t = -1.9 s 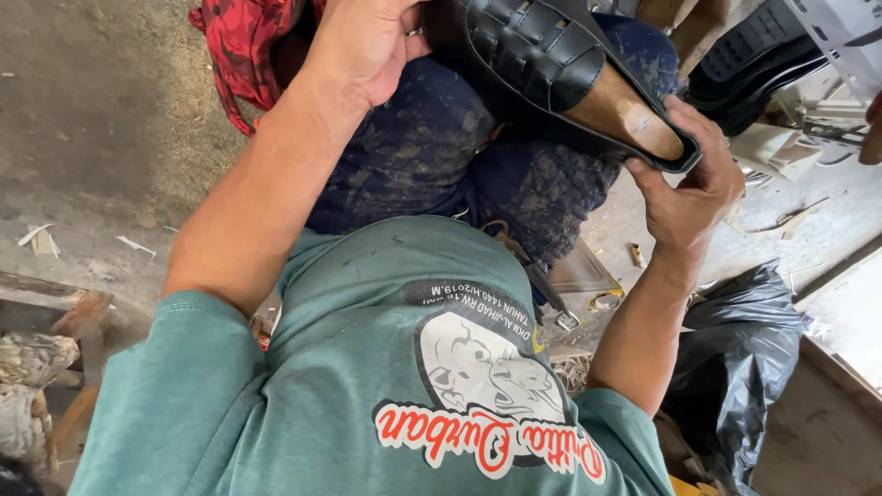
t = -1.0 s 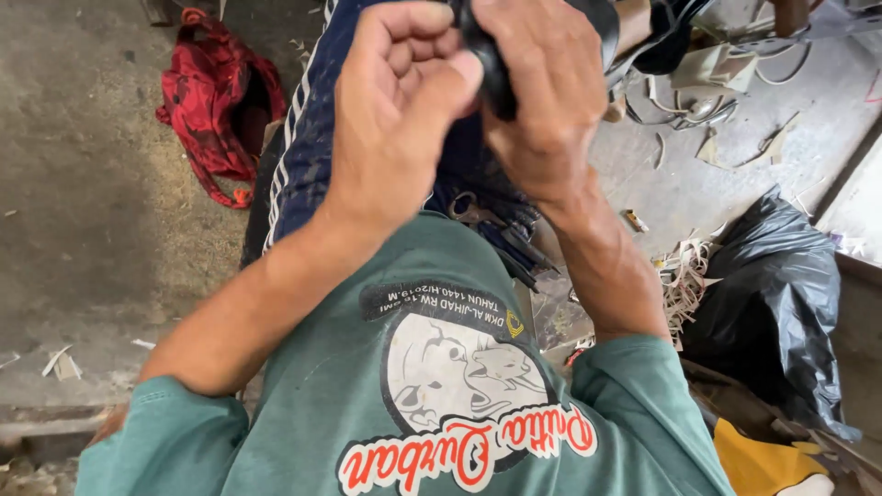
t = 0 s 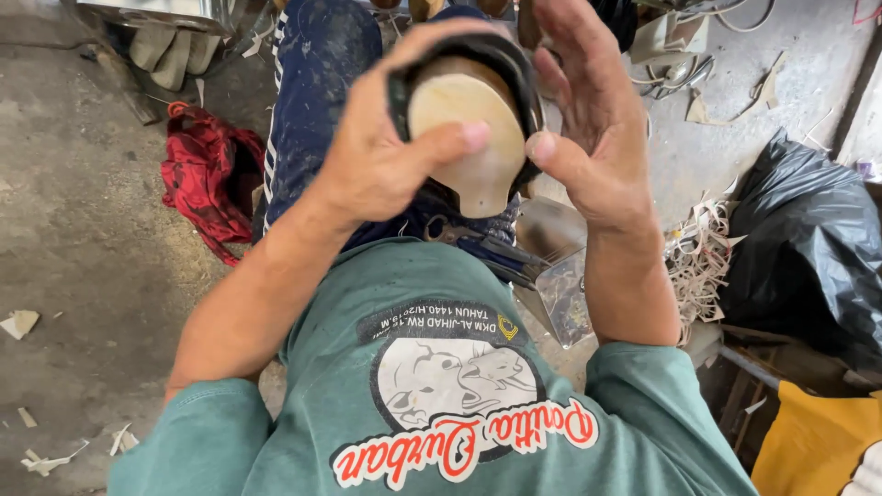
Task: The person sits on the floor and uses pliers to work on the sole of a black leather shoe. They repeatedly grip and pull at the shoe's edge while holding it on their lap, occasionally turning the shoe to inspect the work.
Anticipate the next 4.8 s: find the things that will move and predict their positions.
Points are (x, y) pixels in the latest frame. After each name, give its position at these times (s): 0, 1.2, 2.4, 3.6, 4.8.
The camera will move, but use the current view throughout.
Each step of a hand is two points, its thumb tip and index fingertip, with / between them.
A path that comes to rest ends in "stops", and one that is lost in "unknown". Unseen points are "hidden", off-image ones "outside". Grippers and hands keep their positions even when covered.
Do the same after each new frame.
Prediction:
black leather shoe on a wooden last: (466, 124) (338, 59) (369, 119) (269, 37) (301, 30)
metal pincer pliers with black handles: (477, 245) (513, 241) (427, 200) (331, 124) (479, 137)
left hand: (481, 124)/(487, 47) (359, 71)/(340, 24) (384, 147)/(383, 77) (287, 85)/outside outside
right hand: (529, 146)/(540, 9) (569, 238)/(490, 242) (441, 244)/(431, 220) (370, 172)/(356, 156) (492, 174)/(485, 138)

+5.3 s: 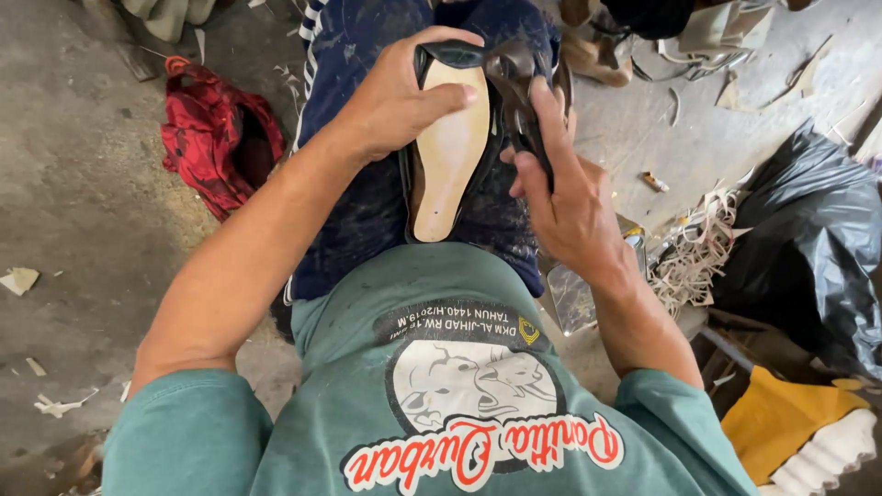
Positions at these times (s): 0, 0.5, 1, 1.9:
black leather shoe on a wooden last: (449, 138) (450, 132) (437, 108) (428, 145)
metal pincer pliers with black handles: (522, 113) (496, 90) (607, 147) (473, 218)
left hand: (476, 88)/(483, 41) (471, 87)/(479, 46) (384, 117)/(366, 41) (385, 197)/(390, 156)
right hand: (523, 158)/(538, 93) (506, 140)/(509, 76) (574, 180)/(549, 185) (469, 253)/(466, 242)

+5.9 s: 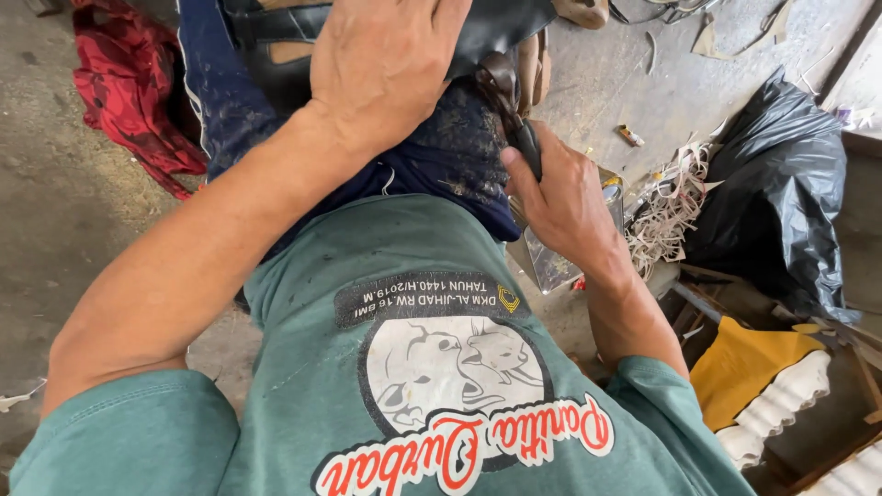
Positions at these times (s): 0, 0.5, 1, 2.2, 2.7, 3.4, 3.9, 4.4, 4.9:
black leather shoe on a wooden last: (393, 34) (401, 6) outside hidden hidden (394, 0) (428, 88) (380, 76) (366, 46)
metal pincer pliers with black handles: (513, 117) (511, 27) (515, 14) (498, 57) (534, 38) (500, 5) (590, 83) (609, 108) (540, 98)
right hand: (506, 148)/(516, 158) (507, 67)/(498, 58) (510, 55)/(500, 47) (495, 85)/(503, 90) (525, 81)/(575, 23) (502, 55)/outside (570, 76)/(553, 81) (533, 144)/(543, 132) (514, 105)/(501, 109)

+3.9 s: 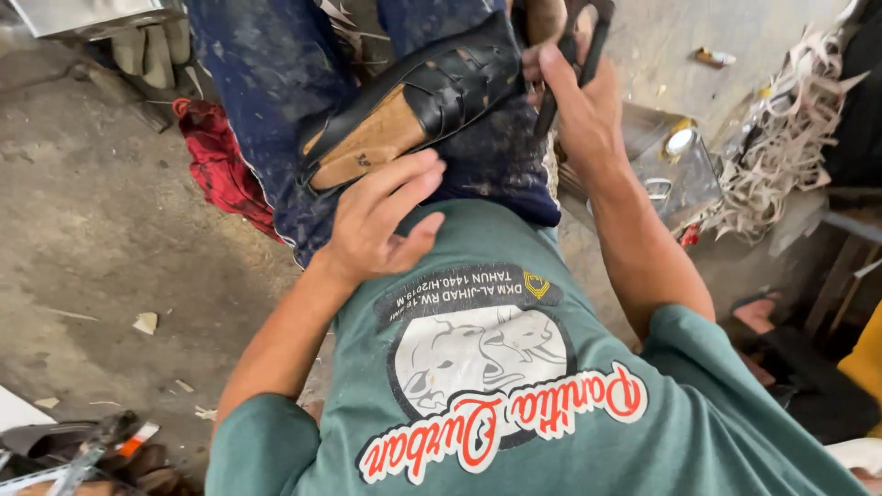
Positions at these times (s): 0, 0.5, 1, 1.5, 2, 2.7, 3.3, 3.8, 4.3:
black leather shoe on a wooden last: (413, 107) (336, 129) (351, 90) (360, 101) (354, 101) (359, 86) (359, 97) (356, 99) (383, 69)
metal pincer pliers with black handles: (575, 48) (586, 74) (531, 78) (513, 77) (514, 77) (518, 78) (517, 78) (499, 98) (501, 103)
left hand: (437, 216)/(427, 176) (225, 194)/(68, 103) (278, 66)/(354, 11) (280, 63)/(350, 19) (286, 62)/(363, 8) (298, 53)/(371, 10) (289, 56)/(342, 19) (323, 89)/(289, 83) (392, 84)/(351, 11)
right hand: (548, 49)/(536, 59) (515, 135)/(528, 118) (506, 94)/(498, 99) (487, 92)/(482, 97) (490, 91)/(484, 95) (495, 91)/(487, 95) (493, 93)/(485, 95) (477, 114)/(469, 116) (481, 131)/(472, 126)

